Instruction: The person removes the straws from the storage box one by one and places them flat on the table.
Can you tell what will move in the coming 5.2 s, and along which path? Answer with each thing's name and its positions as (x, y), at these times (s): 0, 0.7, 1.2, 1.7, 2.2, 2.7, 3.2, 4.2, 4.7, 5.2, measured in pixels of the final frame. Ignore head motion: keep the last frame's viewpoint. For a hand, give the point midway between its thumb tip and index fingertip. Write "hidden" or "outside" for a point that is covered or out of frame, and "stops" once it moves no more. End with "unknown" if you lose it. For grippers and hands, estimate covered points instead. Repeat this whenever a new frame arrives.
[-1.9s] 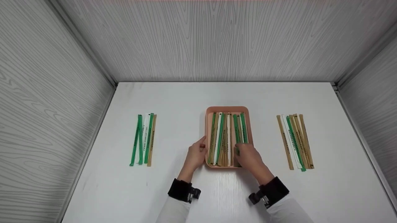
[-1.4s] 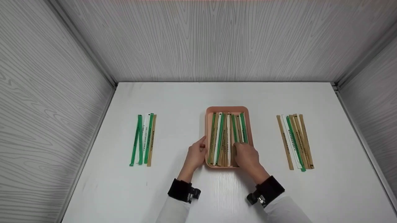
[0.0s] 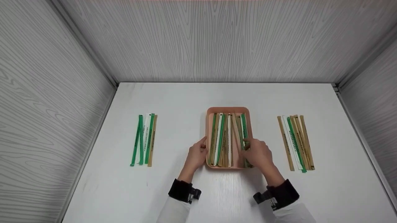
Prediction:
green wrapped straw: (241, 138) (284, 135) (290, 141) stops
right hand: (241, 142) (285, 140) (291, 146) (281, 143) (243, 143) (228, 146) (228, 147) (228, 149) (229, 145) (239, 144)

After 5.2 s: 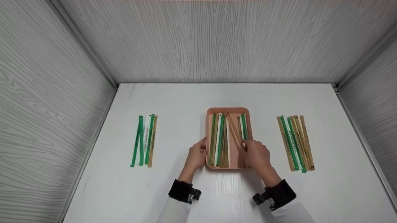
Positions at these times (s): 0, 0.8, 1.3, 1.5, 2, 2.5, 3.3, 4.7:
brown wrapped straw: (238, 140) (286, 130) (298, 140) (294, 141) stops
brown wrapped straw: (241, 138) (241, 138) (241, 138) (241, 138) (241, 138) (241, 138) (237, 142) (256, 139)
right hand: (239, 145) (287, 138) (297, 145) (296, 144) (262, 138) (238, 146) (237, 151) (254, 140)

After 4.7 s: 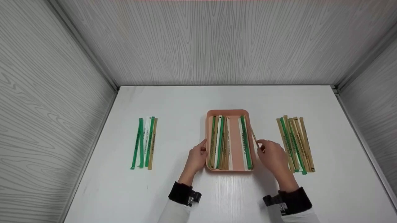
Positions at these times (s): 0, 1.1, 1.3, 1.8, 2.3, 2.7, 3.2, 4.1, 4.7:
brown wrapped straw: (256, 141) (299, 142) (292, 143) stops
right hand: (254, 142) (300, 147) (297, 146) (257, 142) (240, 149) (242, 155) (240, 154) (241, 154) (248, 146)

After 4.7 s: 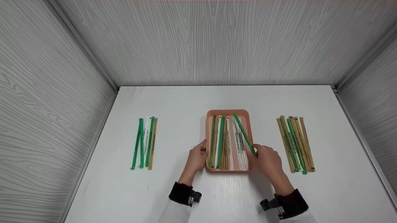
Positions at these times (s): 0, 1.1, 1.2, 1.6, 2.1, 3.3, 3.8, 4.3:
green wrapped straw: (247, 139) (305, 141) stops
left hand: (204, 141) (204, 142) (204, 141) (204, 142) (204, 141) (218, 143) (219, 148) (217, 151)
right hand: (249, 146) (306, 151) (307, 151) (307, 150) (271, 141) (249, 135) stops

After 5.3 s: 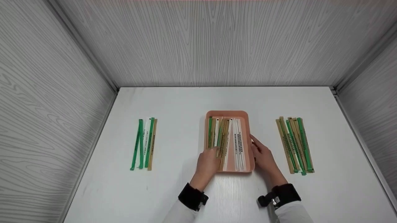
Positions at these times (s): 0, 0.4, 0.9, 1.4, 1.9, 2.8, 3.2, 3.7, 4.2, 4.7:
green wrapped straw: (219, 144) (206, 140) (167, 136) (149, 140) (149, 144) stops
left hand: (215, 150) (201, 148) (164, 142) (144, 145) (148, 144) (218, 147) (217, 151) (216, 150) (217, 154) (214, 150)

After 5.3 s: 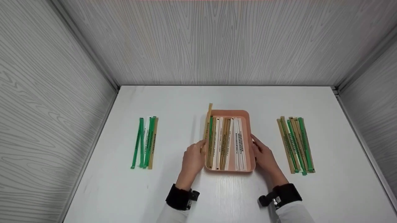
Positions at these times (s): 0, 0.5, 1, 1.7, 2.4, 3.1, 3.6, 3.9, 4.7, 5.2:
brown wrapped straw: (206, 130) (166, 133) (146, 140) stops
brown wrapped straw: (213, 142) (213, 142) (213, 142) (213, 142) (213, 142) (217, 142) (217, 142) (218, 141) (216, 138) (182, 130)
left hand: (202, 143) (164, 144) (143, 148) (157, 143) (217, 148) (217, 149) (216, 150) (215, 148) (208, 147) (175, 140)

